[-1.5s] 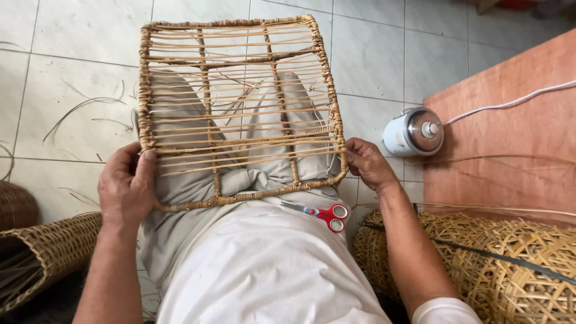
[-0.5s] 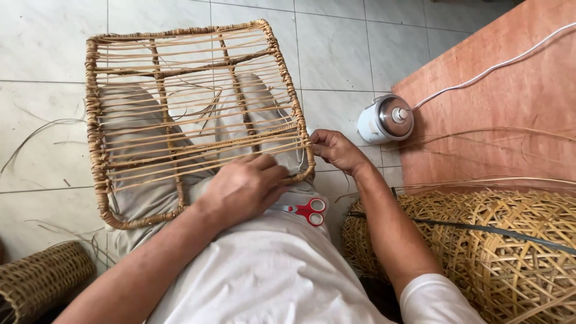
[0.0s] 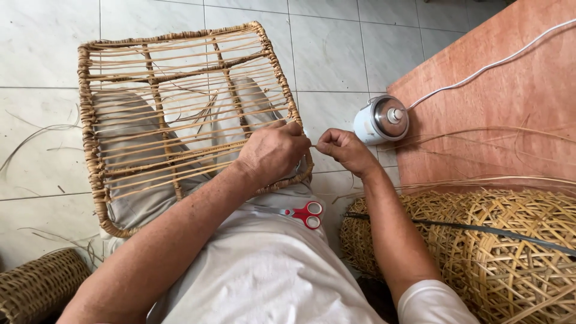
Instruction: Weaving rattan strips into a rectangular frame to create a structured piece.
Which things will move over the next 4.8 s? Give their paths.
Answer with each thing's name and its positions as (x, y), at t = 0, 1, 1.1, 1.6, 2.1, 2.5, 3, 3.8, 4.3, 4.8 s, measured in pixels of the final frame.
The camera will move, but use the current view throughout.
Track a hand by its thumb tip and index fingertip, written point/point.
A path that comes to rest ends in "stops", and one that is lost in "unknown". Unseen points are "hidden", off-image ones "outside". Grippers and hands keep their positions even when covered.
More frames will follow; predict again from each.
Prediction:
rectangular rattan frame: (191, 124) (198, 120) (198, 121) (203, 125) (203, 128) (204, 129) (204, 124) (201, 126) (200, 118) (204, 121)
long thin rattan strip: (450, 133) (461, 132) (462, 132) (476, 132) (474, 132) (473, 133) (469, 135) (459, 136) (338, 104) hidden
left hand: (304, 144)/(300, 150) (304, 149)/(301, 146) (305, 149)/(301, 147) (307, 150)/(298, 152) (309, 150)/(301, 150) (311, 147)/(303, 147) (303, 147)/(304, 140) (305, 149)/(298, 143) (204, 205)/(213, 222) unknown
right hand: (318, 146)/(319, 146) (317, 142)/(310, 140) (316, 143)/(310, 141) (319, 145)/(308, 144) (310, 155)/(312, 126) (312, 151)/(315, 117) (316, 144)/(317, 113) (314, 147)/(313, 114) (312, 153)/(307, 118) (308, 152)/(309, 120)

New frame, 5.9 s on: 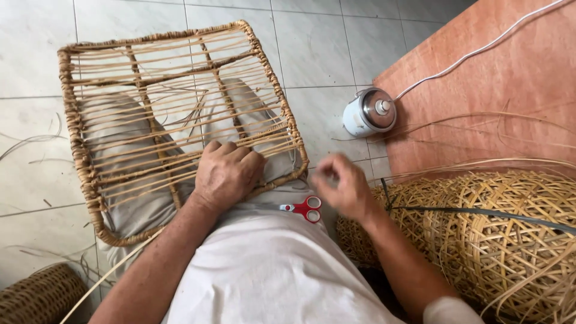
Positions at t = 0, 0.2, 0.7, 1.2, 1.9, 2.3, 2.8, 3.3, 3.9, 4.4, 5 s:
red-handled scissors: (299, 208) (298, 209) (306, 208) (334, 177) (329, 160) (337, 165) (303, 206) (304, 200) stops
long thin rattan strip: (135, 252) (137, 249) (138, 247) (137, 247) (136, 250) (133, 251) (127, 252) (122, 268) (288, 154) (294, 149) (295, 153)
left hand: (263, 157)/(252, 165) (264, 158)/(252, 165) (264, 156)/(252, 161) (265, 156)/(255, 161) (265, 159)/(256, 163) (265, 158)/(256, 163) (264, 157)/(255, 161) (272, 171)/(257, 175) (284, 158)/(275, 154) (294, 149)/(285, 148) (292, 150)/(282, 150)
right hand: (308, 180)/(317, 171) (310, 211)/(308, 202) (317, 216)/(315, 207) (340, 203)/(348, 190) (337, 176)/(351, 167) (346, 184)/(353, 178) (326, 208)/(317, 193) (300, 149)/(295, 153) (298, 150)/(297, 148) (300, 151)/(297, 140) (299, 152)/(299, 145)

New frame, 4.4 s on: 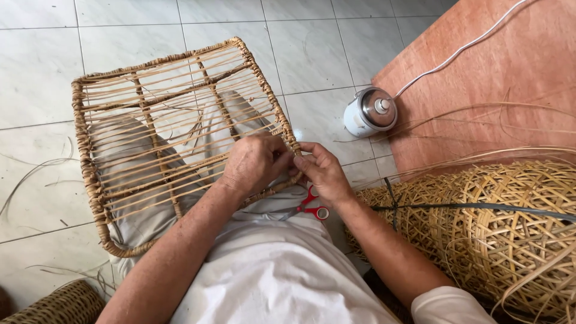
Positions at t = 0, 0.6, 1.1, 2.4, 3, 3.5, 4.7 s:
long thin rattan strip: (291, 158) (292, 162) (277, 178) (263, 121) (395, 69) (339, 135) (386, 119)
left hand: (290, 158)/(281, 158) (288, 159)/(279, 160) (260, 191)/(242, 190) (343, 143)/(341, 140) (295, 165)/(290, 158) (297, 155)/(293, 156) (287, 175)/(290, 155)
right hand: (297, 159)/(294, 149) (297, 160)/(296, 153) (296, 158)/(295, 152) (302, 155)/(297, 154) (300, 147)/(297, 158) (310, 164)/(312, 155) (297, 159)/(296, 151)

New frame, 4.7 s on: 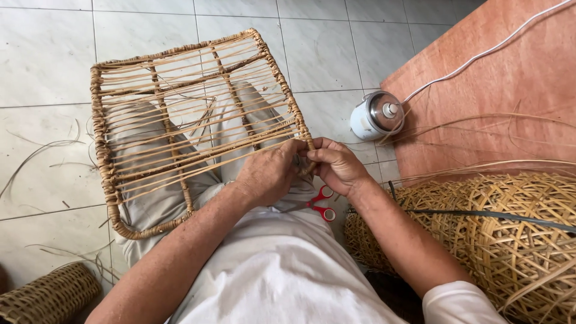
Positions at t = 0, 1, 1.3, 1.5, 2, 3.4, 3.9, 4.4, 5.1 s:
long thin rattan strip: (400, 121) (130, 216) (143, 224) (235, 196) (165, 221) (194, 121) (58, 197) (163, 189) (213, 221)
left hand: (296, 171)/(300, 152) (130, 255)/(100, 265) (160, 227)/(145, 207) (206, 204)/(207, 170) (273, 169)/(274, 169) (79, 92)/(77, 84) unknown
right hand: (307, 155)/(306, 147) (307, 167)/(307, 162) (307, 168)/(307, 163) (306, 167)/(306, 162) (303, 168)/(305, 164) (310, 165)/(302, 161) (307, 160)/(300, 160) (302, 164)/(296, 163) (301, 169)/(297, 168)

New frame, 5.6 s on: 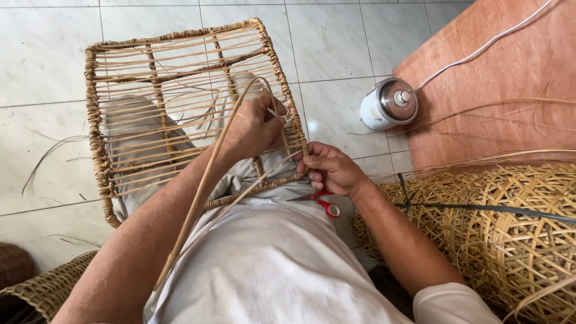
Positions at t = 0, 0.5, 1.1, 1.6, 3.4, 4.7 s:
long thin rattan strip: (193, 207) (208, 206) (213, 210) (61, 45) (121, 276) (349, 286)
left hand: (280, 125)/(284, 118) (292, 135)/(289, 126) (299, 137)/(292, 131) (53, 132)/(62, 125) (164, 203)/(155, 150) (275, 141)/(278, 138)
right hand: (306, 157)/(303, 156) (307, 157)/(303, 155) (311, 157)/(303, 153) (306, 155)/(302, 151) (305, 148)/(296, 145) (304, 153)/(295, 148)

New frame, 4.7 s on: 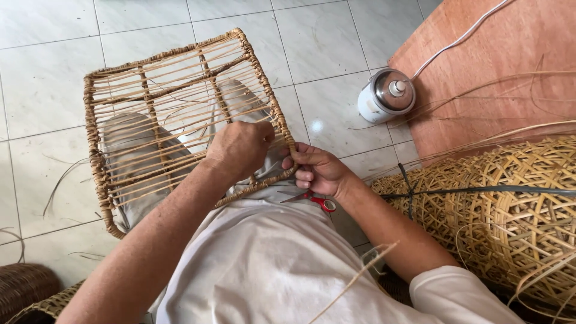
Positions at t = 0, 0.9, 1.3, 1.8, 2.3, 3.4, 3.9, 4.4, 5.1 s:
long thin rattan strip: (351, 283) (381, 298) (268, 147) (266, 148) (284, 154) (284, 158) (286, 159) (292, 160) (256, 192)
left hand: (266, 145)/(269, 142) (248, 157)/(256, 150) (258, 180)/(260, 162) (255, 177)/(255, 168) (275, 168)/(280, 153) (276, 176)/(286, 165) (276, 181)/(287, 166) (284, 186)/(289, 177) (292, 141)/(280, 141)
right hand: (295, 154)/(286, 150) (295, 154)/(286, 150) (294, 154)/(284, 150) (293, 154)/(284, 152) (290, 151)/(290, 157) (286, 139)/(291, 157) (289, 137)/(293, 153) (290, 144)/(292, 152) (289, 162)/(292, 158)

